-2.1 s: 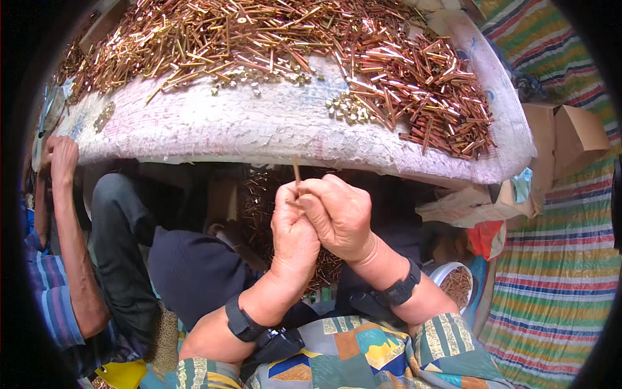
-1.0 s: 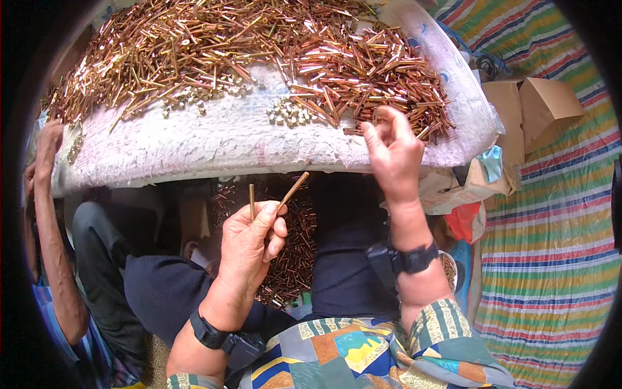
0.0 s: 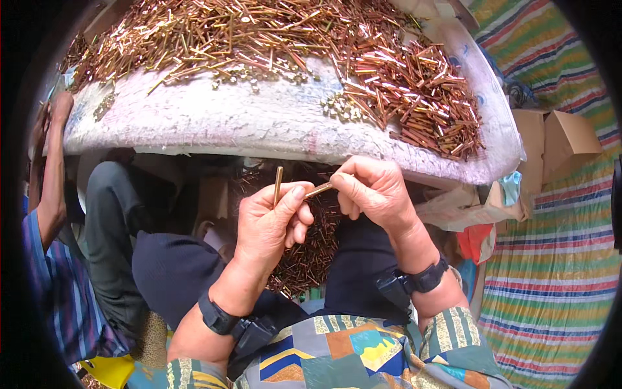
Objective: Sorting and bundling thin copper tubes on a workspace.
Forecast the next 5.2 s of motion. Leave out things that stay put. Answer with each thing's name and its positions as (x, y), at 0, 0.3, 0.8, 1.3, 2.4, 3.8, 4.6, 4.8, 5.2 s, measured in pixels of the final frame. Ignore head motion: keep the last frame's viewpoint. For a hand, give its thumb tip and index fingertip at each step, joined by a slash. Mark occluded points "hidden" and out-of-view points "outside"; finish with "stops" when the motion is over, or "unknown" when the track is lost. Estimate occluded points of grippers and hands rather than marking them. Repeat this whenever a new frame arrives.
thin copper rod: (278, 185) (252, 176) (246, 172) (265, 178) (279, 184) hidden (284, 181) (284, 183) (300, 192)
thin copper rod with sleeve: (318, 190) (297, 172) (291, 166) (311, 184) (324, 194) (336, 199) hidden hidden hidden
left hand: (298, 188)/(309, 193) (270, 178)/(283, 183) (263, 174)/(276, 180) (282, 185)/(294, 190) (295, 193)/(304, 199) (309, 215)/(307, 202) (274, 173)/(276, 199) (273, 172)/(276, 200) (289, 182)/(292, 210)
right hand: (337, 179)/(336, 188) (337, 103)/(339, 99) (327, 129)/(324, 123) (342, 172)/(338, 152) (347, 177)/(351, 191) (368, 191)/(369, 187) (341, 110)/(336, 105) (338, 126)/(334, 124) (315, 188)/(311, 169)

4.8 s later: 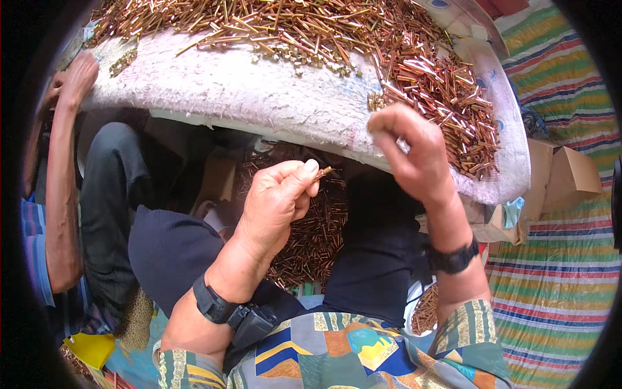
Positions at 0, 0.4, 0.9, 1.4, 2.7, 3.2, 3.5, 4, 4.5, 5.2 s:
thin copper rod: (323, 173) (341, 186) (340, 191) (346, 196) hidden hidden hidden hidden hidden hidden
bundle of thin copper tubes: hidden hidden hidden hidden hidden (305, 106) (256, 101) (240, 100) (224, 99) (232, 102)
left hand: (313, 160)/(311, 190) (330, 173)/(328, 202) (331, 179)/(325, 207) (338, 187)/(329, 212) (291, 122)/(298, 127) (290, 104)/(291, 74) (278, 100)/(291, 99) (272, 93)/(274, 70) (242, 89)/(240, 115) (246, 89)/(278, 95)
right hand: (383, 127)/(381, 124) (354, 184)/(359, 164) (358, 189)/(363, 168) (354, 198)/(351, 194) (320, 58)/(326, 54) (322, 101)/(331, 102) (317, 55)/(325, 57) (313, 82)/(330, 73) (273, 50)/(277, 40) (314, 45)/(302, 43)

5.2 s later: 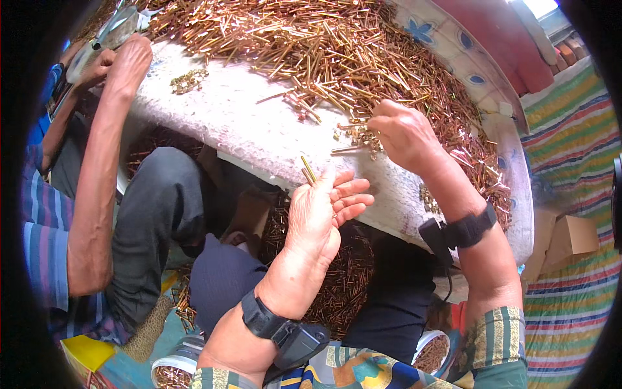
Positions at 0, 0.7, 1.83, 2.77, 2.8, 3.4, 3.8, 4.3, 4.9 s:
bundle of thin copper tubes: (309, 173) (282, 169) (299, 169) (295, 174) (297, 174) (289, 174) (291, 174) (292, 174) (286, 175)
left hand: (328, 167)/(351, 175) (309, 161)/(326, 170) (314, 157)/(316, 185) (311, 157)/(327, 166) (310, 159)/(324, 167) (307, 161)/(319, 165) (306, 160)/(320, 165) (321, 159)/(320, 172) (309, 157)/(315, 153)
right hand: (384, 131)/(374, 127) (315, 118)/(332, 112) (321, 98)/(319, 83) (338, 170)/(333, 148) (338, 171)/(334, 148) (314, 103)/(308, 103) (330, 103)/(326, 98) (333, 102)/(322, 91) (325, 96)/(327, 96)

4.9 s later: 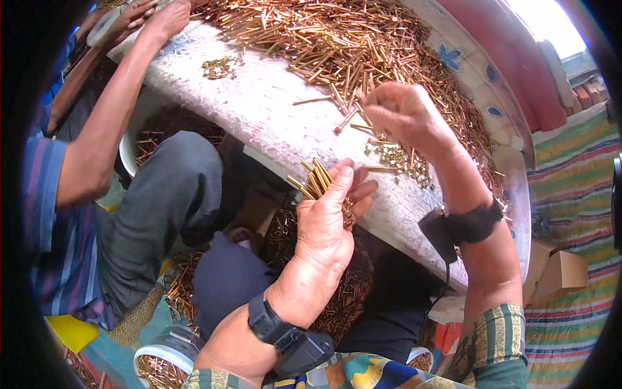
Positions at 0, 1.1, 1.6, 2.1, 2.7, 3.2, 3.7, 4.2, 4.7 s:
bundle of thin copper tubes: (319, 183) (317, 180) (314, 178) (308, 175) (304, 167) (348, 195) (344, 201) (340, 198) (349, 192)
left hand: (346, 169)/(349, 165) (338, 168)/(349, 173) (343, 163)/(346, 161) (339, 176)/(339, 159) (322, 160)/(334, 157) (367, 225)/(379, 197) (369, 194)/(373, 198) (351, 175)/(365, 177) (361, 176)/(373, 173)
right hand: (368, 111)/(367, 111) (371, 121)/(360, 112) (362, 137)/(358, 116) (328, 93)/(328, 90) (320, 159)/(312, 154) (381, 201)/(375, 196) (395, 175)/(391, 172) (395, 185)/(394, 181) (391, 166)/(392, 166)

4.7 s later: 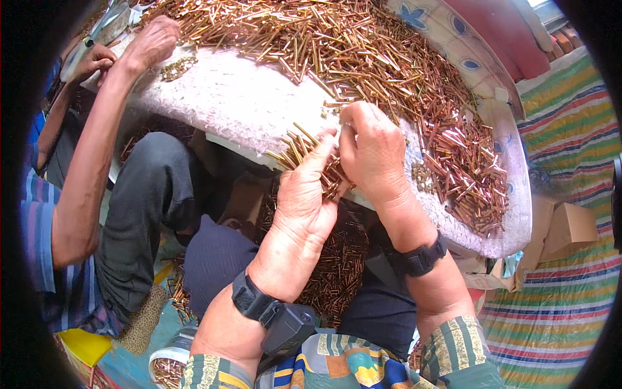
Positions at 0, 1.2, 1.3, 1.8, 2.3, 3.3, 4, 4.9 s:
bundle of thin copper tubes: (307, 158) (323, 163) (329, 163) (339, 161) (334, 162) (334, 160) (333, 160) (387, 278)
small bunch of copper tubes: hidden hidden hidden hidden hidden (410, 155) (408, 147) (400, 301)
left hand: (315, 139)/(330, 134) (352, 164)/(357, 160) (355, 163)/(359, 161) (364, 166)/(365, 163) (359, 166)/(361, 162) (357, 162)/(359, 158) (361, 165)/(361, 160) (396, 303)/(394, 294)
right hand: (347, 124)/(348, 124) (406, 111)/(412, 113) (420, 120)/(423, 120) (377, 85)/(389, 87) (388, 104)/(400, 105) (423, 161)/(427, 159) (423, 155)/(426, 151) (402, 315)/(403, 305)

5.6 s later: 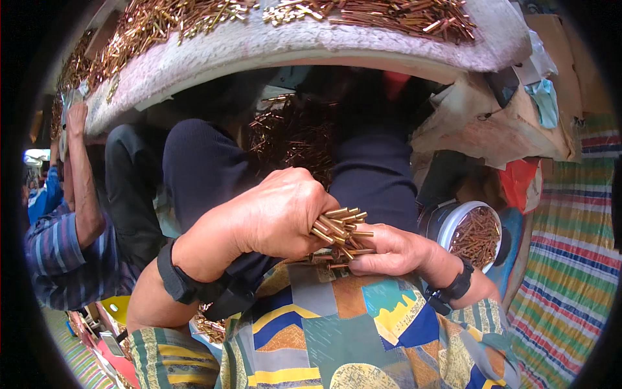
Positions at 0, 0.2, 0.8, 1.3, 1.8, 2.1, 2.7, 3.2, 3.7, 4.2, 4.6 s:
bundle of thin copper tubes: (336, 229) (353, 221) (292, 188) (288, 203) (279, 157) (311, 171) (332, 215) (328, 219) (336, 240) (307, 205) (257, 134)
small bunch of copper tubes: (346, 257) (360, 253) (345, 256) (386, 197) (356, 182) (354, 171) hidden hidden hidden hidden hidden
left hand: (323, 238)/(313, 226) (337, 230)/(329, 218) (303, 222)/(303, 210) (298, 235)/(301, 225) (309, 158)/(308, 156) (340, 180)/(340, 173) (351, 244)/(353, 225) (350, 254)/(353, 224) (349, 272)/(356, 249) (332, 227)/(334, 216) (285, 144)/(293, 135)
right hand: (354, 271)/(324, 242) (368, 258)/(340, 226) (356, 255)/(345, 248) (391, 208)/(378, 211) (354, 205)/(348, 205) (345, 185)/(339, 181) (376, 248)/(373, 239) (350, 226)/(359, 182) (355, 214)/(329, 171) (339, 203)/(343, 207) (298, 124)/(298, 132)

